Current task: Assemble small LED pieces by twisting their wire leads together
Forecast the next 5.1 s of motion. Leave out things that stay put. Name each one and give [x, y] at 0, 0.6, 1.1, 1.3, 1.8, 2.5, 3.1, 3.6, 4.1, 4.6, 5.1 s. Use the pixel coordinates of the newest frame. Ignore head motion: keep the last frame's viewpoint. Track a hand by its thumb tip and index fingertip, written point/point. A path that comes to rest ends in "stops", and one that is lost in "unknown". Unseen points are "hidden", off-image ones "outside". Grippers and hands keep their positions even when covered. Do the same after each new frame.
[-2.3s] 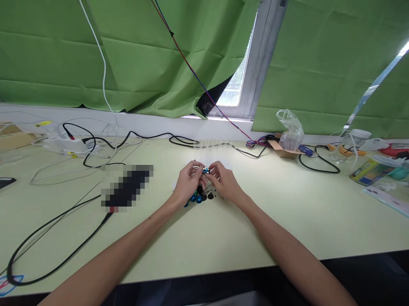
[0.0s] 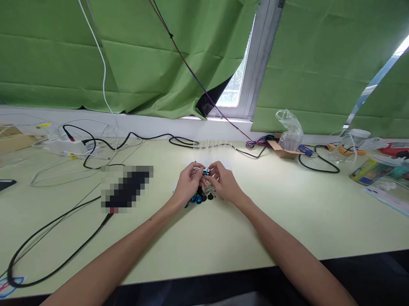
right hand: [206, 177]/[208, 171] [206, 176]/[208, 172] [206, 175]/[207, 172] [207, 176]/[208, 174] [206, 175]/[207, 173] [206, 175]/[208, 172] [205, 175]/[207, 171] [206, 173]/[207, 176] [207, 172]/[210, 182] [206, 173]/[209, 179] [207, 176]/[208, 173]

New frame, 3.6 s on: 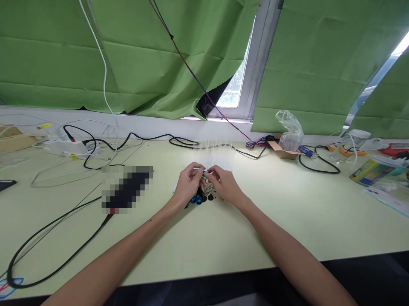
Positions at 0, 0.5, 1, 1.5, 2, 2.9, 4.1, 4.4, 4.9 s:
blue LED piece with wire leads: [207, 173] [207, 172] [207, 171] [206, 173] [205, 171] [206, 168] [208, 171] [209, 173] [215, 181]
left hand: [206, 169]/[205, 170] [207, 168]/[205, 171] [207, 169]/[206, 171] [206, 169]/[205, 171] [206, 169]/[205, 171] [202, 163]/[196, 164] [206, 167]/[205, 176] [209, 169]/[205, 176] [215, 179]/[212, 186]
right hand: [206, 174]/[207, 177] [208, 173]/[210, 183] [207, 174]/[209, 179] [207, 176]/[209, 173] [207, 174]/[208, 177] [210, 170]/[212, 170] [205, 174]/[209, 172] [215, 164]/[214, 164] [215, 165]/[214, 171]

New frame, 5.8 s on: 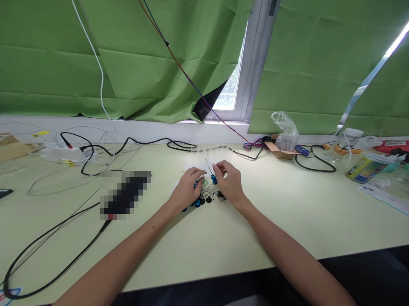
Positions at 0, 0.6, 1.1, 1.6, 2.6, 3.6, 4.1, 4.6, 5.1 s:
blue LED piece with wire leads: [214, 179] [215, 179] [214, 180] [214, 179] [215, 178] [215, 179] [213, 180] [217, 174] [220, 169]
left hand: [203, 178]/[209, 175] [200, 180]/[212, 171] [199, 181]/[213, 171] [201, 180]/[214, 172] [204, 174]/[209, 166] [211, 177]/[208, 170] [210, 180]/[201, 165] [208, 176]/[205, 170] [208, 183]/[210, 173]
right hand: [215, 166]/[215, 171] [216, 166]/[215, 171] [215, 167]/[214, 172] [216, 166]/[214, 172] [216, 165]/[215, 171] [215, 166]/[214, 172] [215, 166]/[213, 172] [221, 161]/[219, 167] [229, 160]/[227, 163]

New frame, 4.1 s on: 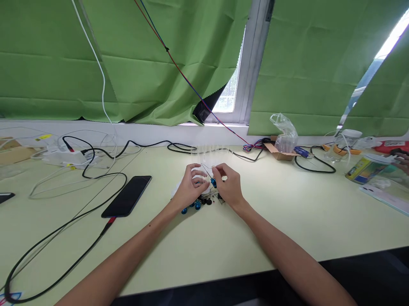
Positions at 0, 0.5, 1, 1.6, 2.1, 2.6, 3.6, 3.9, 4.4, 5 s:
blue LED piece with wire leads: [213, 182] [217, 176] [220, 171] [213, 172] [210, 174] [204, 176] [202, 179] stops
left hand: [210, 182]/[201, 167] [208, 178]/[205, 172] [209, 186]/[210, 175] stops
right hand: [215, 168]/[213, 174] [221, 164]/[219, 169] [229, 162]/[227, 165] [224, 165]/[222, 169] [223, 165]/[221, 169] [216, 169]/[216, 173] [213, 170]/[213, 174] [214, 169]/[213, 172] [214, 168]/[213, 171] [213, 170]/[216, 168]

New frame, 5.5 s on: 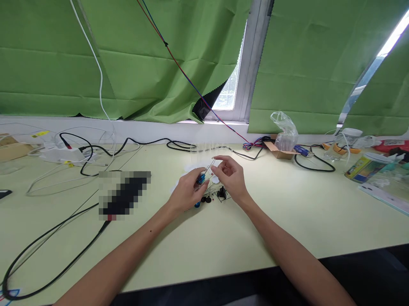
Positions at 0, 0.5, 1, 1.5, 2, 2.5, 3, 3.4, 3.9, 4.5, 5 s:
blue LED piece with wire leads: [201, 178] [201, 180] [201, 181] [200, 182] [199, 184] [198, 184] [197, 184] [197, 186] [198, 189] [192, 176] hidden
left hand: [208, 181]/[208, 172] [208, 183]/[209, 173] [207, 184]/[209, 174] [207, 185]/[209, 174] [207, 182]/[209, 172] [204, 182]/[207, 172] [207, 182]/[209, 171] [205, 186]/[210, 175] [204, 190]/[211, 181] [204, 173]/[201, 167] [215, 186]/[213, 185]
right hand: [214, 167]/[214, 159] [218, 163]/[215, 165] [218, 164]/[217, 172] [217, 165]/[217, 175] [213, 169]/[218, 180] [211, 172]/[213, 182] [212, 167]/[216, 174] [211, 176]/[215, 176] [210, 180]/[218, 182] [211, 172]/[213, 177] [215, 182]/[213, 187]

